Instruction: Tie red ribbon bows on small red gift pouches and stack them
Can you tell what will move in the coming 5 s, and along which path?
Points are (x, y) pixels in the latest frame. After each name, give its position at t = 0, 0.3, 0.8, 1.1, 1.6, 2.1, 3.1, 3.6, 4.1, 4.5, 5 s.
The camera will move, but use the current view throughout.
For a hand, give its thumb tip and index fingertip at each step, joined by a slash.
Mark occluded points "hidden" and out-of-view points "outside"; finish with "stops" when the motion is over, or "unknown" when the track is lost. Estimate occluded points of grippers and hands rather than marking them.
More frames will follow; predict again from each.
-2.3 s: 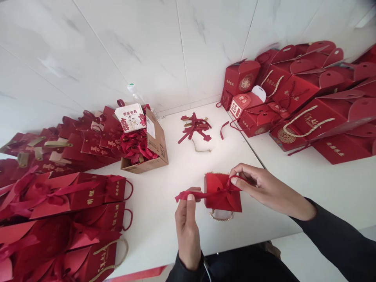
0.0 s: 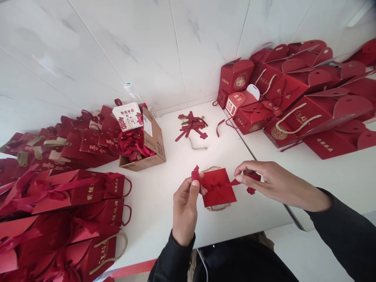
small red gift box: (218, 189) (217, 189) (226, 194) (220, 192) (218, 189) (222, 193) (223, 193) (220, 187) (221, 190) (218, 190) (216, 189)
red satin ribbon: (218, 186) (217, 186) (212, 175) (211, 173) (216, 180) (211, 190) (213, 187) (225, 191) (226, 195) (223, 194) (220, 192)
left hand: (197, 179)/(204, 193) (192, 182)/(197, 185) (224, 179)/(225, 186) (208, 170)/(218, 185) (204, 167)/(216, 172) (213, 174)/(219, 177) (215, 171)/(221, 176) (218, 189)/(220, 187) (210, 186)/(222, 185) (208, 188)/(219, 185) (206, 190)/(217, 188)
right hand: (235, 178)/(236, 181) (236, 185)/(239, 189) (210, 179)/(197, 172) (220, 168)/(211, 166) (237, 170)/(235, 169) (219, 179)/(215, 178) (221, 174)/(224, 182) (226, 186)/(226, 191) (219, 180)/(208, 181) (217, 181)/(218, 187) (220, 178)/(218, 179)

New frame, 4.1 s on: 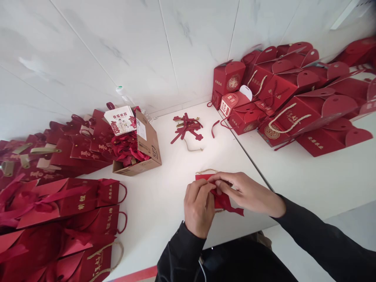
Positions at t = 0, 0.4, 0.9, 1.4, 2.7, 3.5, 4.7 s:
small red gift box: (217, 193) (214, 194) (212, 193) (212, 192) (215, 183) (228, 185) (210, 171)
red satin ribbon: (222, 198) (219, 198) (216, 196) (213, 195) (206, 181) (215, 175) (204, 161)
left hand: (206, 189)/(218, 187) (204, 191)/(215, 188) (202, 193)/(213, 191) (201, 195)/(212, 192) (173, 182)/(185, 181) (201, 188)/(207, 178) (204, 164)/(197, 155)
right hand: (215, 183)/(204, 184) (213, 185)/(214, 190) (216, 181)/(213, 182) (216, 178)/(212, 178) (222, 165)/(216, 160) (226, 164)/(230, 171) (211, 158)/(213, 163)

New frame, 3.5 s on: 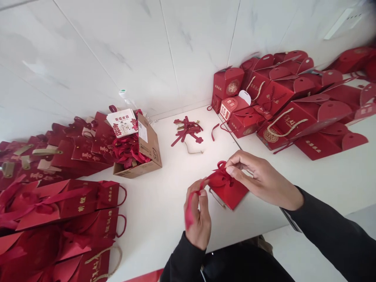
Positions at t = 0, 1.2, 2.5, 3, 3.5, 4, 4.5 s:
small red gift box: (229, 187) (211, 173) (218, 202) (218, 205) (215, 205) (216, 206) (213, 203)
red satin ribbon: (216, 177) (205, 163) (216, 195) (213, 198) (206, 194) (205, 191) (207, 190)
left hand: (202, 190)/(208, 180) (204, 167)/(198, 158) (206, 199)/(204, 201) (195, 200)/(200, 199) (198, 195)/(194, 186) (201, 191)/(204, 190) (202, 189)/(208, 191)
right hand: (227, 166)/(230, 173) (212, 160)/(213, 165) (228, 191)/(228, 196) (227, 194)/(221, 193) (214, 194)/(208, 190) (209, 190)/(204, 190) (218, 186)/(211, 186)

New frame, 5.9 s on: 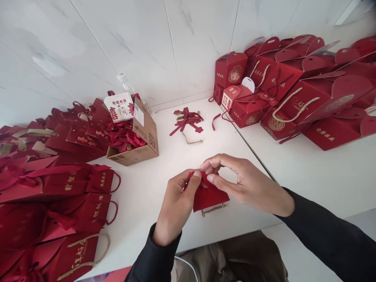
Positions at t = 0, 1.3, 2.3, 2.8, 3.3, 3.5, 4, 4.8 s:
red satin ribbon: (201, 179) (206, 180) (204, 182) (205, 185) (207, 188) (210, 187) (208, 190) (208, 193)
left hand: (201, 171)/(209, 183) (206, 180)/(205, 175) (193, 185)/(204, 181) (195, 184)/(201, 178) (199, 188)/(199, 182) (203, 186)/(203, 184) (198, 187)/(203, 184) (197, 183)/(198, 185)
right hand: (209, 178)/(202, 172) (210, 184)/(207, 176) (207, 178)/(202, 179) (207, 176)/(203, 180) (209, 172)/(209, 178) (210, 173)/(209, 179) (210, 175)/(208, 180) (208, 179)/(206, 184)

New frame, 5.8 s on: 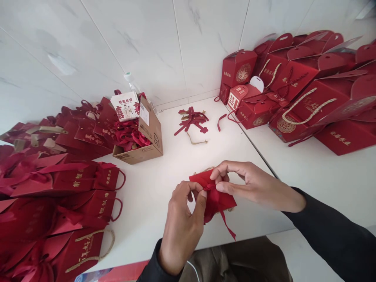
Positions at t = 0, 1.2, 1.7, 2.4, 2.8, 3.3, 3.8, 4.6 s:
red satin ribbon: (212, 193) (210, 191) (211, 190) (211, 193) (209, 193) (208, 190) (203, 188) (208, 187)
left hand: (202, 189)/(203, 197) (191, 190)/(191, 212) (192, 195)/(195, 209) (206, 206)/(202, 210) (195, 204)/(198, 220) (193, 204)/(193, 212) (195, 198)/(196, 199) (203, 196)/(208, 189)
right hand: (216, 184)/(214, 183) (219, 173)/(217, 177) (220, 168)/(222, 176) (214, 179)/(213, 179) (215, 170)/(217, 177) (216, 167)/(219, 176) (213, 196)/(208, 186) (215, 176)/(209, 179)

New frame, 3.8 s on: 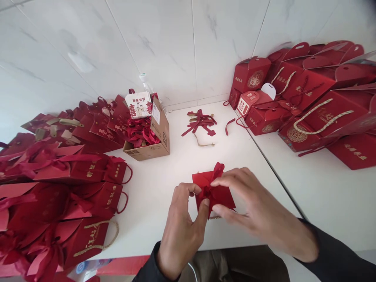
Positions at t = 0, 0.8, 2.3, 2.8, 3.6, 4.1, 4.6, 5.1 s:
small red gift box: (214, 192) (215, 197) (214, 199) (214, 201) (219, 209) (216, 204) (213, 202) (213, 202)
red satin ribbon: (210, 189) (214, 189) (212, 197) (209, 199) (214, 206) (213, 200) (211, 195) (212, 196)
left hand: (201, 198)/(202, 199) (208, 197)/(214, 191) (198, 210)/(204, 197) (197, 204)/(204, 204) (200, 205)/(204, 211) (196, 201)/(198, 208) (189, 196)/(199, 201) (202, 198)/(204, 204)
right hand: (219, 198)/(215, 188) (222, 178)/(216, 181) (230, 195)/(220, 185) (224, 219)/(224, 226) (219, 189)/(222, 196) (228, 174)/(229, 179) (226, 171)/(227, 177) (224, 173)/(227, 176)

